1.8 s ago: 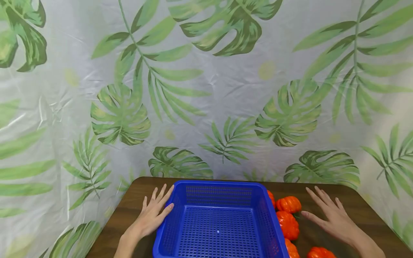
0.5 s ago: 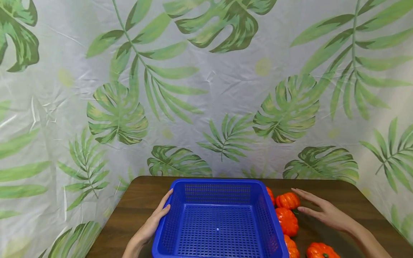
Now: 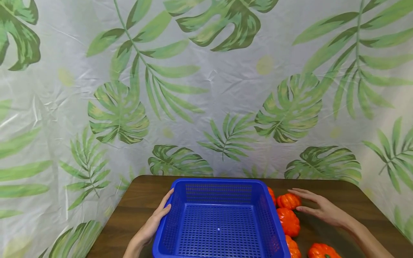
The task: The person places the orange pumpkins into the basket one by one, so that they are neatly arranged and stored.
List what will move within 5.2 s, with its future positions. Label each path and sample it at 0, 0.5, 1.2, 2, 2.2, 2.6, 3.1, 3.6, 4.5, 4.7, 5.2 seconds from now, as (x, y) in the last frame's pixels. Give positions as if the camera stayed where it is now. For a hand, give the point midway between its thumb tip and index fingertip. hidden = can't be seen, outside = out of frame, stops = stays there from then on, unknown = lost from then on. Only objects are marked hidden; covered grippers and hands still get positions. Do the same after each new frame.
small orange pumpkin: (289, 201) (289, 201) (290, 202) (297, 196) (297, 195) (291, 197) (285, 197) (278, 196) (260, 200) (257, 201) (252, 205)
right hand: (294, 198) (292, 199) (293, 200) (303, 193) (303, 192) (298, 192) (291, 186) (285, 186) (265, 189) (262, 190) (258, 192)

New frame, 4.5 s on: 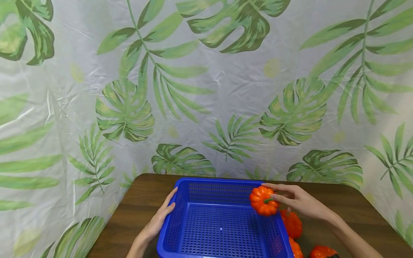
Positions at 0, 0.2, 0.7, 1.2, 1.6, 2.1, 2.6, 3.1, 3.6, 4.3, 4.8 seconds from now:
small orange pumpkin: (265, 201) (261, 201) (256, 205) (248, 205) (240, 201) (228, 198) (220, 195) (209, 198) (202, 208) (199, 210) (194, 209)
right hand: (270, 190) (267, 190) (262, 193) (255, 193) (246, 189) (235, 186) (226, 184) (214, 187) (208, 195) (205, 201) (201, 199)

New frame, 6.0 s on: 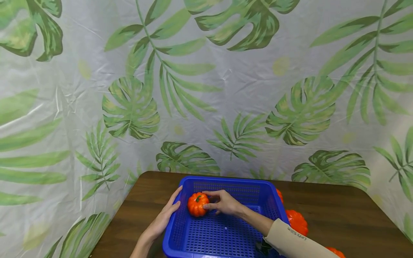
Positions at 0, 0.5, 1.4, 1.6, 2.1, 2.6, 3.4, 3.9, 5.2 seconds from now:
small orange pumpkin: (296, 222) (296, 222) (296, 222) (296, 222) (296, 222) (296, 222) (296, 222) (301, 226) (310, 226)
right hand: (205, 198) (207, 201) (218, 182) (226, 179) (259, 177) (288, 192) (302, 215) (300, 216) (309, 218)

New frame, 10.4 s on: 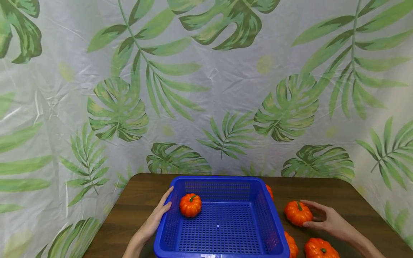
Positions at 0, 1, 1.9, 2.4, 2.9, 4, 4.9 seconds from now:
small orange pumpkin: (299, 214) (295, 199) (280, 186) (267, 184) (254, 182) (222, 181) (209, 188)
right hand: (304, 210) (299, 195) (286, 181) (273, 179) (259, 177) (227, 176) (214, 183)

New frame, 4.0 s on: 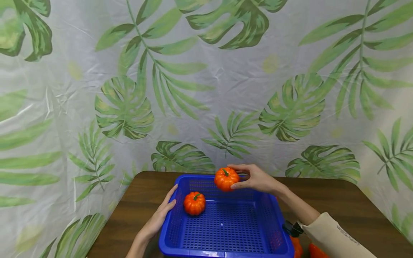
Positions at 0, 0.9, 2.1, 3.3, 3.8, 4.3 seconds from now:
small orange pumpkin: (226, 180) (213, 186) (217, 203) stops
right hand: (232, 175) (218, 182) (221, 199) (222, 197) (228, 175) (253, 169)

